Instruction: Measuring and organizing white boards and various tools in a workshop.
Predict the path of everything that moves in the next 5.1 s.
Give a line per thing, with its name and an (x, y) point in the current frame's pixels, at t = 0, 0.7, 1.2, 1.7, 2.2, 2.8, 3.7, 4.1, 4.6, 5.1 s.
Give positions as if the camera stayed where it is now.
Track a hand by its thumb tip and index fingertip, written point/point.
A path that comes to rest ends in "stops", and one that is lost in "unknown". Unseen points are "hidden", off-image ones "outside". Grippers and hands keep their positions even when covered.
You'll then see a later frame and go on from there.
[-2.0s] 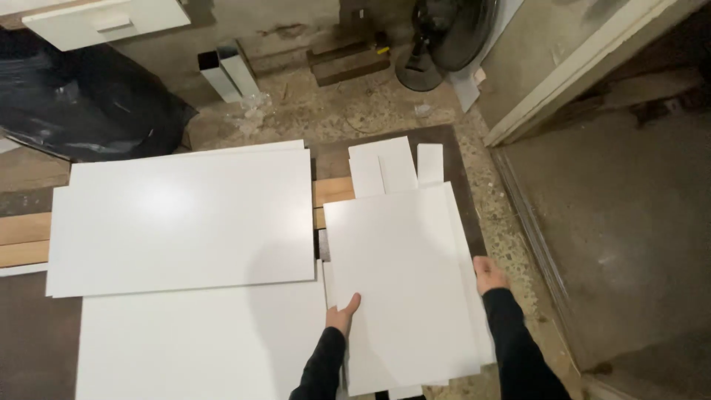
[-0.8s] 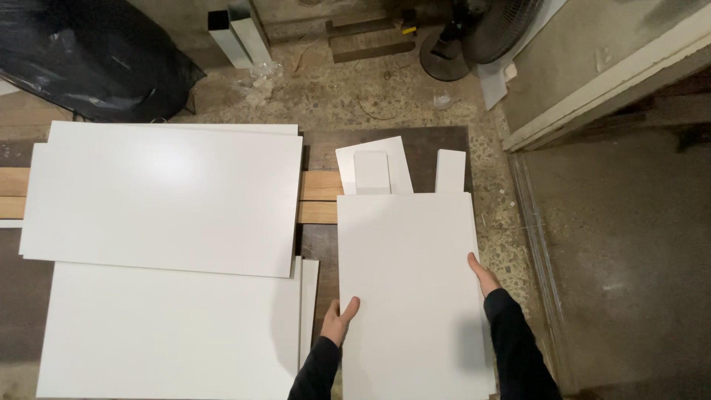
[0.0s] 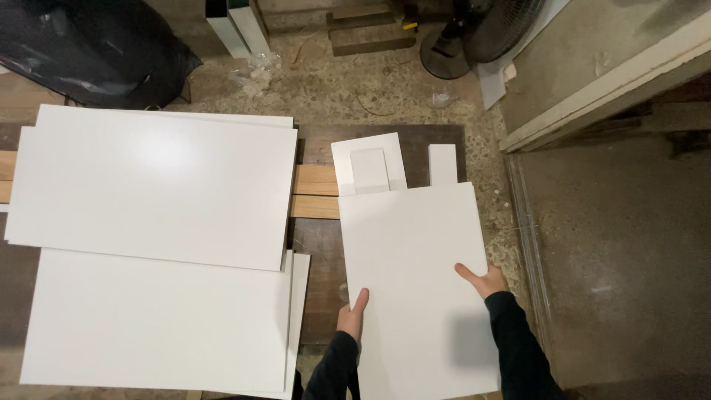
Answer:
stack of medium white panels: (420, 291) (429, 285) (445, 279) (451, 279) (413, 289) (377, 296) (261, 268) (249, 266) (256, 265) (247, 266)
narrow white strip: (370, 171) (403, 157) (442, 151) (388, 161) (388, 161) (388, 161) (395, 275) (340, 238) (320, 199) (320, 199)
bundle of narrow white strips: (442, 164) (445, 159) (463, 157) (441, 157) stops
long white board: (394, 159) (363, 160) (406, 142) (412, 143) (412, 143) (412, 143) (412, 143) (412, 143) (420, 208) (420, 204)
left hand: (365, 290)/(368, 297) (378, 273)/(375, 278) (396, 259)/(394, 264) (399, 263)/(398, 265) (361, 282)/(360, 283) (320, 293)/(316, 294) (213, 260)/(206, 278) (200, 264)/(196, 285) (202, 264)/(198, 286) (192, 264)/(188, 286)
right hand: (458, 266)/(467, 260) (469, 271)/(477, 269) (488, 282)/(499, 279) (494, 280)/(504, 276) (455, 287)/(469, 277) (422, 289)/(438, 276) (376, 290)/(424, 264) (337, 260)/(373, 225) (383, 194)/(381, 168) (376, 198)/(377, 178)

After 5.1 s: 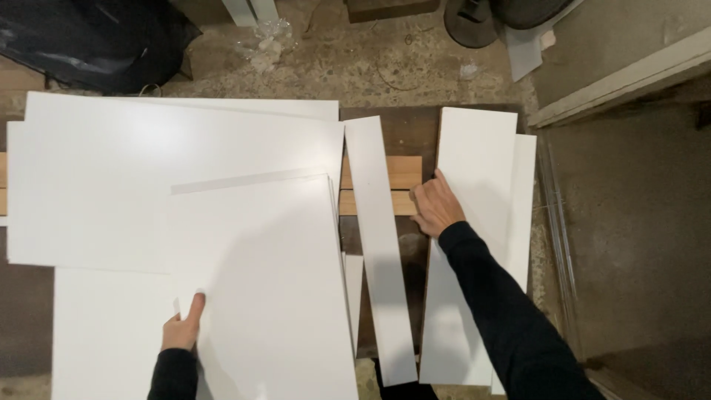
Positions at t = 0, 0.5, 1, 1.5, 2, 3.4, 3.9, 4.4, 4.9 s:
stack of medium white panels: (264, 294) (238, 294) (241, 280) (241, 280) (241, 280) (241, 280) (241, 280) (273, 235) (274, 235)
narrow white strip: (380, 247) (380, 247) (380, 247) (380, 247) (380, 247) (352, 257) (347, 237) (139, 254) (183, 252)
bundle of narrow white strips: (519, 244) (519, 244) (522, 245) (546, 272) (555, 294) (347, 268) (299, 265) (84, 267) (128, 263)
long white board: (471, 228) (447, 231) (447, 231) (444, 239) (471, 224) (489, 199) stops
left hand: (201, 299)/(197, 321) (175, 304)/(176, 332) (291, 294)/(282, 293) (425, 269)/(398, 259) (462, 255)/(445, 250) (255, 357)/(247, 350) (269, 320)/(264, 306) (182, 257)/(178, 251) (188, 264)/(192, 252)
right hand: (415, 218)/(416, 196) (475, 239)/(507, 241) (487, 255)/(516, 239) (487, 268)/(526, 240) (512, 278)/(520, 266) (363, 236)/(393, 218) (371, 221)/(391, 211) (322, 225)/(346, 216) (314, 223)/(331, 226)

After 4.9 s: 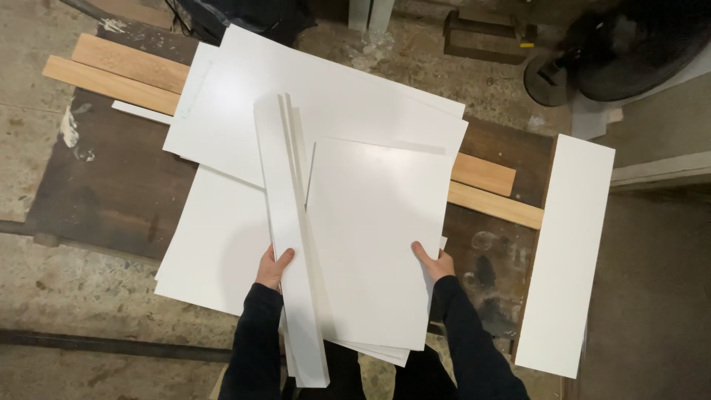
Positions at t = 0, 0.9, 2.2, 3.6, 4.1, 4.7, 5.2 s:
stack of medium white panels: (372, 244) (547, 327) (451, 191) stops
narrow white strip: (295, 239) (475, 309) (562, 361) (500, 235) stops
bundle of narrow white strips: (287, 239) (509, 329) (629, 380) hidden hidden (528, 262) (528, 262)
pair of large white panels: (322, 120) (322, 120) (322, 120) (311, 160) (275, 187) (273, 270) (246, 199)
left hand: (290, 250)/(289, 240) (454, 328)/(440, 299) (547, 340)/(520, 339) (224, 126)/(197, 129) (210, 182)/(194, 197) (164, 260)/(150, 277) (148, 212)/(146, 229)
right hand: (416, 243)/(422, 250) (582, 323)/(576, 329) (552, 391)/(588, 361) (434, 216)/(452, 241) unknown

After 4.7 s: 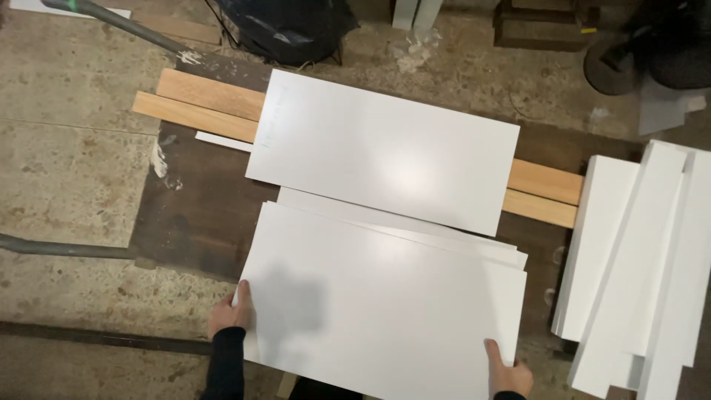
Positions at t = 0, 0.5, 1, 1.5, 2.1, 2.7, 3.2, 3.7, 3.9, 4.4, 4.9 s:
pair of large white panels: (380, 311) (371, 253) (391, 80) (392, 66) (342, 208) stops
pair of large white panels: (389, 219) (389, 219) (389, 219) (389, 219) (393, 248) (390, 292) (400, 304) (330, 334) (347, 366) (339, 383) outside
left hand: (247, 283)/(231, 296) (233, 238)/(229, 251) (279, 83)/(261, 107) (271, 117)/(259, 125) (289, 229)/(267, 230) (259, 230)/(234, 242) (261, 243)/(244, 259) (173, 259)/(161, 266) (182, 274)/(178, 281) (167, 284)/(146, 288) outside/(438, 348)
right hand: (488, 345)/(502, 361) (490, 286)/(504, 298) (496, 130)/(515, 161) (528, 155)/(540, 167) (490, 308)/(506, 328) (533, 315)/(562, 335) (544, 308)/(544, 316) (587, 347)/(554, 340) (617, 378)/(581, 357) outside/(579, 371) (517, 389)/(535, 372)

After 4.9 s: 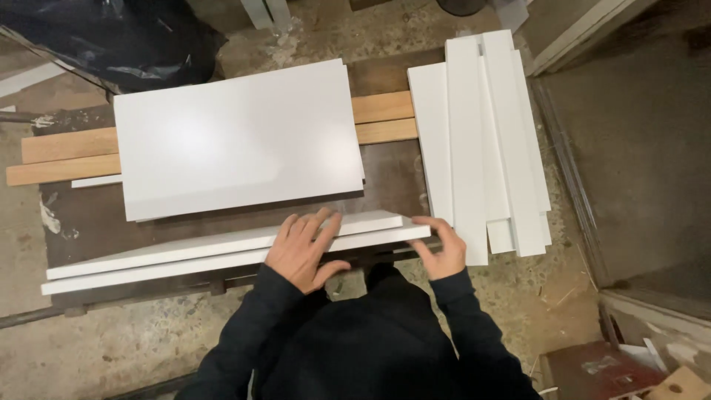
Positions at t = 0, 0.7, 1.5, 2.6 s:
pair of large white panels: (237, 253) (283, 228) (254, 249) (302, 248)
left hand: (345, 256)/(333, 213) (305, 268)/(312, 239) (309, 260)/(303, 224) (168, 269)/(173, 286)
right hand: (412, 237)/(418, 218) (399, 248)/(398, 233) (391, 272)/(399, 225) (448, 233)/(487, 244)

